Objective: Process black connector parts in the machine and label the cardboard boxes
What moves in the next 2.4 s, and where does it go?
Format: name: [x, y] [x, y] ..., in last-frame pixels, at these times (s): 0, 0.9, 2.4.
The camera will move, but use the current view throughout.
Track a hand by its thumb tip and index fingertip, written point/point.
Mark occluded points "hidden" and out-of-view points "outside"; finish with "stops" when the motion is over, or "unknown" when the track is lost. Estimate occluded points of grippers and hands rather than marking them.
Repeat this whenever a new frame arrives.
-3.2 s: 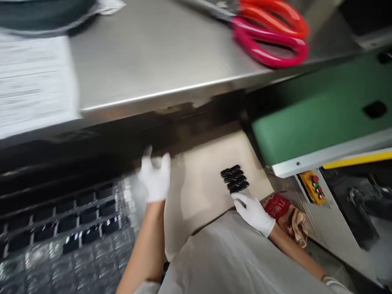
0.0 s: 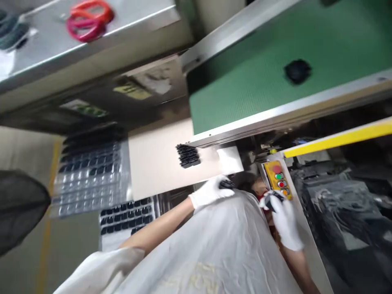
black connector part: [227, 184] [139, 172] hidden
black connector part: [274, 199] [152, 167] hidden
black connector part: [184, 163] [184, 163] outside
black connector part: hidden [193, 160] outside
left hand: [236, 196]/[231, 188] [162, 171]/[166, 167] outside
right hand: [274, 197]/[270, 202] [189, 164]/[189, 158] outside

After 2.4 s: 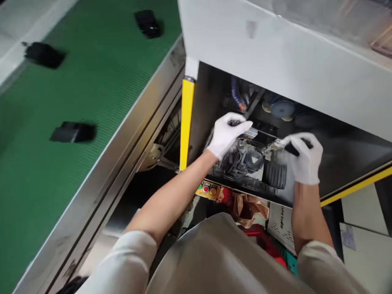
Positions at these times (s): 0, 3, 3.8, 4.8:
black air blow gun: hidden hidden [173, 225] outside
left hand: [250, 125]/[243, 126] outside outside outside
right hand: [285, 142]/[286, 143] [204, 247]/[205, 247] [167, 227]/[172, 221] outside

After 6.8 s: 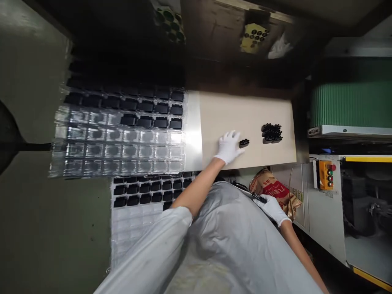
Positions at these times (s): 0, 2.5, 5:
black connector part: [244, 143] hidden [154, 208]

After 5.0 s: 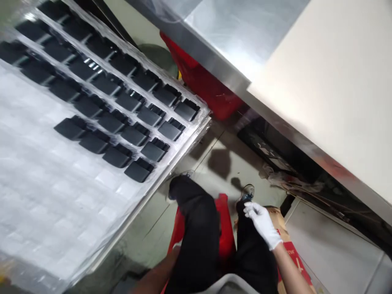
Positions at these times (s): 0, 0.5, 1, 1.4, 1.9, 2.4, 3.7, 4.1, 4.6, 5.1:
stack of clear plastic trays: hidden [255, 113] [243, 118] [239, 146] [236, 160] [236, 159] [237, 166] [236, 164] [237, 161] [239, 160]
right hand: [246, 207]/[244, 205] [260, 107]/[276, 103] [244, 123]/[260, 116] [225, 196]/[247, 183] [227, 206]/[236, 191] [226, 204]/[231, 194] [237, 202]/[239, 197] [236, 203]/[240, 198] [237, 204]/[241, 197] [236, 205]/[243, 199]

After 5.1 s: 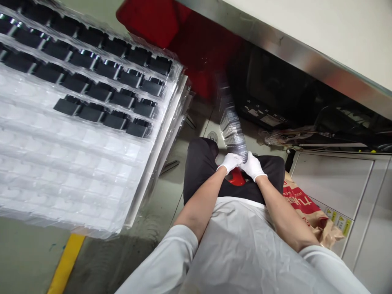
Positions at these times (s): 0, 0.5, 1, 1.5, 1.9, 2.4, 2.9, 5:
stack of clear plastic trays: [231, 123] [231, 122] [231, 121] [229, 119] [229, 118] [238, 122] [221, 118] hidden
single clear plastic tray: hidden hidden hidden hidden hidden [228, 127] hidden [166, 174]
left hand: [242, 162]/[244, 161] [243, 162]/[244, 161] [242, 160]/[245, 161] [243, 160]/[243, 161] [243, 158]/[242, 161] [235, 160]/[233, 164] unknown
right hand: [239, 163]/[245, 156] [242, 161]/[246, 156] [241, 159]/[248, 154] [243, 159]/[246, 155] [241, 161]/[244, 156] [248, 158]/[250, 152] [236, 160]/[239, 155] [288, 190]/[269, 185]

